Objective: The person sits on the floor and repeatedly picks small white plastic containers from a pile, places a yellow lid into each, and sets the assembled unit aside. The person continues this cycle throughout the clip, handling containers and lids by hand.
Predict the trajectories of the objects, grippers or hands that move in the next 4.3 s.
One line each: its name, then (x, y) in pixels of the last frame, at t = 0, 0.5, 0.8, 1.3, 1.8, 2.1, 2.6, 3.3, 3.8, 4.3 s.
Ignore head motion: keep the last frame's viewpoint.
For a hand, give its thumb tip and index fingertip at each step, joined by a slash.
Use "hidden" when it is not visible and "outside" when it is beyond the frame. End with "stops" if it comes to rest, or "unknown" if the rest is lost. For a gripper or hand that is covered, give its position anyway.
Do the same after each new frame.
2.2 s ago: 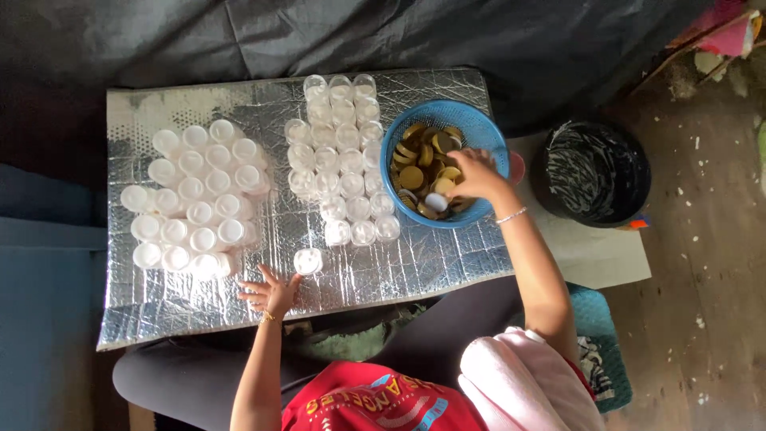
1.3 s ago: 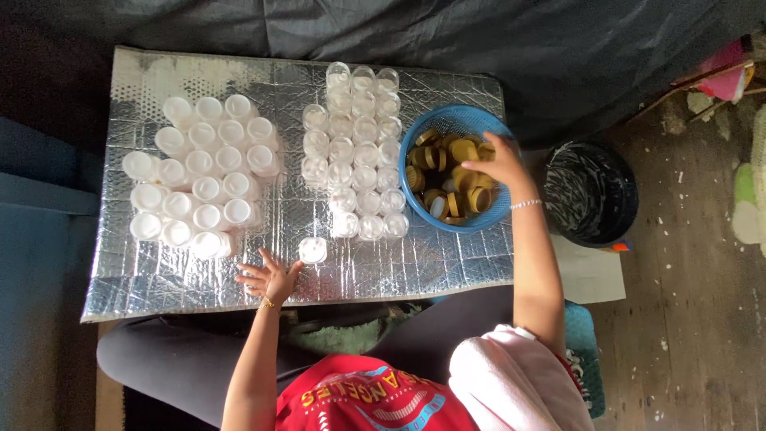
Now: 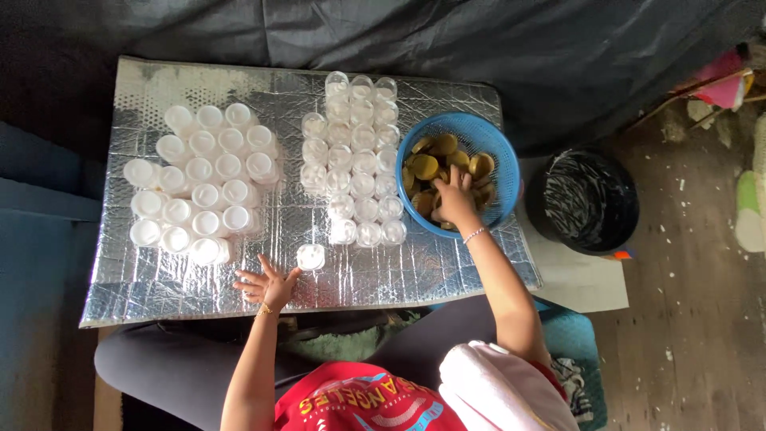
white plastic lid: hidden hidden hidden hidden hidden (415, 199) (424, 198) (440, 194) (336, 260) (320, 256)
left hand: (299, 268)/(258, 253) (299, 269)/(258, 254) (299, 269)/(257, 254) (297, 268)/(258, 251) (299, 269)/(260, 254) (299, 269)/(259, 254) (300, 269)/(260, 255) (304, 276)/(272, 261) (297, 282)/(292, 278) (314, 258)/(310, 253)
right hand: (435, 216)/(436, 184) (425, 202)/(408, 167) (437, 213)/(433, 197) (436, 212)/(437, 167) (421, 210)/(410, 179) (432, 195)/(426, 191) (419, 212)/(415, 201) (443, 199)/(454, 178) (338, 261)/(340, 248) (322, 259)/(327, 247)

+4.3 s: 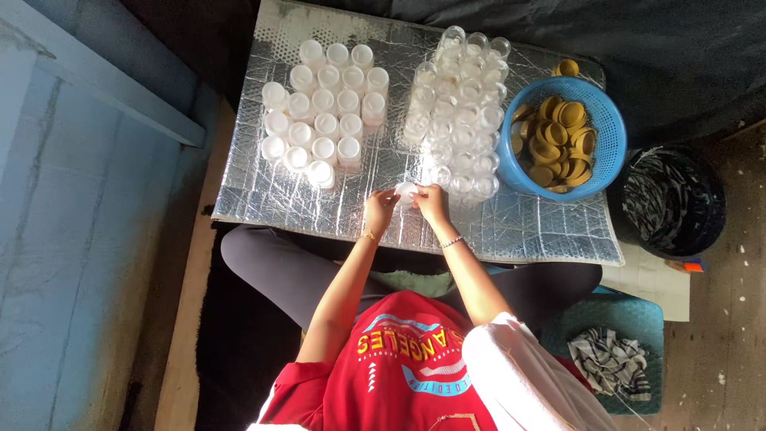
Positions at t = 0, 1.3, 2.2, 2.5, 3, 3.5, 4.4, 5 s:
left hand: (399, 194)/(395, 189) (394, 189)/(392, 192) (396, 192)/(390, 190) (396, 189)/(390, 187) (386, 200)/(384, 193) (394, 195)/(389, 191) (384, 198)/(382, 197) (387, 196)/(387, 187)
right hand: (409, 193)/(415, 184) (408, 184)/(410, 183) (406, 194)/(410, 183) (407, 187)/(409, 186) (395, 202)/(405, 175) (398, 191)/(403, 181) (405, 187)/(390, 181) (391, 205)/(397, 185)

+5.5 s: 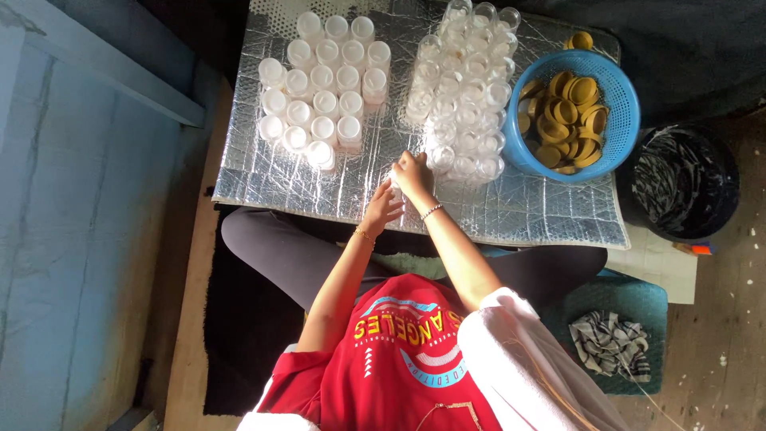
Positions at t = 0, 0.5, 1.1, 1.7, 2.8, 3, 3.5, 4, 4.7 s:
left hand: (390, 188)/(389, 179) (392, 195)/(385, 178) (396, 191)/(383, 175) (386, 203)/(377, 188) (398, 197)/(380, 171) (399, 190)/(387, 178) (392, 182)/(385, 175) (372, 193)/(367, 192) (399, 192)/(391, 164)
right hand: (392, 166)/(400, 166) (394, 194)/(399, 164) (405, 170)/(408, 167) (387, 185)/(394, 167) (401, 166)/(401, 161) (408, 167)/(405, 164) (406, 169)/(413, 159) (394, 168)/(400, 165) (401, 180)/(408, 168)

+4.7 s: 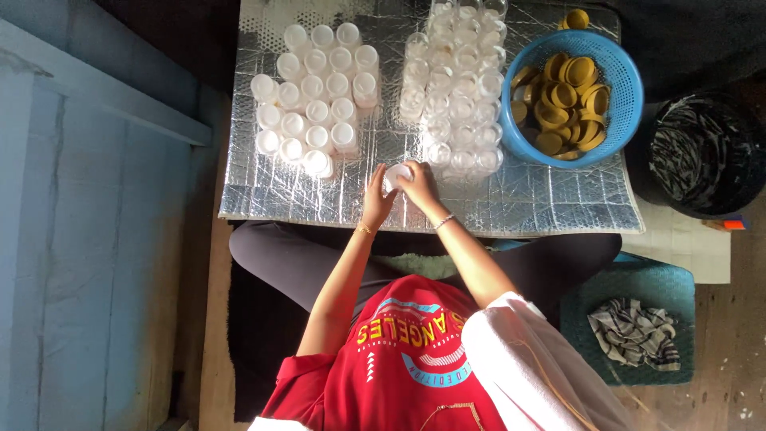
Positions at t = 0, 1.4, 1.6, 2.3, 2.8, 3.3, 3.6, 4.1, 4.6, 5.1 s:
small clear plastic jar: (397, 178) (392, 175) (391, 178) (390, 181) (365, 115) (361, 109) stops
white plastic lid: (397, 176) (392, 173) (392, 175) (390, 178) (365, 112) (359, 103) stops
small clear plastic jar: (409, 105) (409, 105) (409, 105) (409, 105) (409, 105) (406, 95) (397, 109) (385, 182) stops
left hand: (396, 190)/(385, 163) (402, 186)/(385, 162) (402, 187)/(383, 164) (345, 214)/(329, 204) (318, 215)/(307, 209) (303, 212)/(303, 203) stops
right hand: (396, 178)/(403, 165) (387, 166)/(393, 167) (397, 169)/(392, 169) (390, 198)/(392, 163) (355, 128)/(368, 97) (389, 105)/(409, 65) (388, 124)/(396, 96) (382, 190)/(390, 176) (378, 179)/(385, 176) (372, 194)/(379, 169)

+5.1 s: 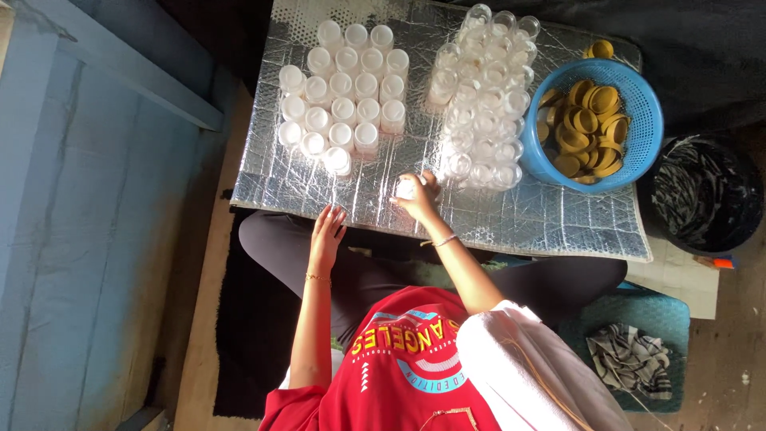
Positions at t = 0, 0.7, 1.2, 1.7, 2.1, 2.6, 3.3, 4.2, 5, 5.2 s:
left hand: (331, 214)/(330, 205) (417, 210)/(396, 171) (418, 207)/(393, 155) (406, 213)/(363, 184) (407, 206)/(362, 183) stops
right hand: (393, 201)/(403, 177) (421, 221)/(420, 188) (511, 165)/(536, 140) (557, 141)/(558, 114) (552, 145)/(544, 110) (563, 154)/(553, 122) (547, 166)/(577, 129) (551, 144)/(552, 124) (581, 130)/(578, 129) (584, 123)/(587, 108)

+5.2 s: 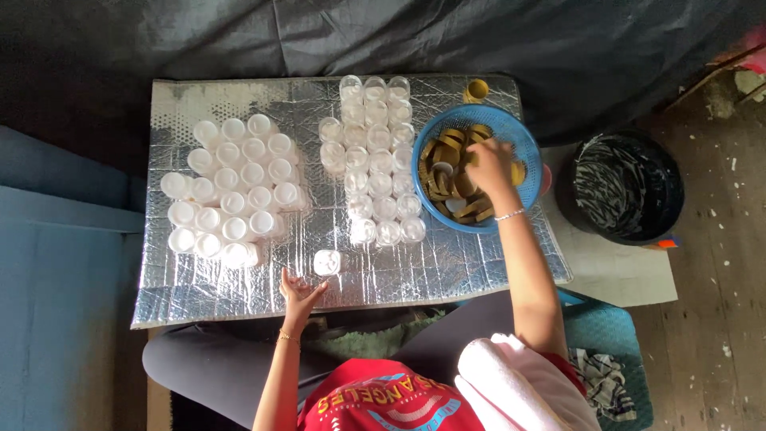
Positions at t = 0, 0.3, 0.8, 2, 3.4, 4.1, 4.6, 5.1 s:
white plastic lid: hidden hidden (470, 177) hidden (506, 168) (344, 261) (333, 256) (332, 258)
left hand: (328, 285)/(283, 268) (326, 285)/(282, 268) (327, 285)/(282, 268) (326, 286)/(283, 269) (321, 279)/(292, 268) (321, 261)/(319, 257) (329, 261)/(321, 256) (325, 265)/(321, 263)
right hand: (471, 167)/(469, 153) (438, 199)/(427, 177) (481, 188)/(477, 165) (479, 179)/(471, 173) (511, 158)/(512, 148) (343, 261)/(350, 251) (335, 261)/(337, 250) (335, 261)/(339, 252)

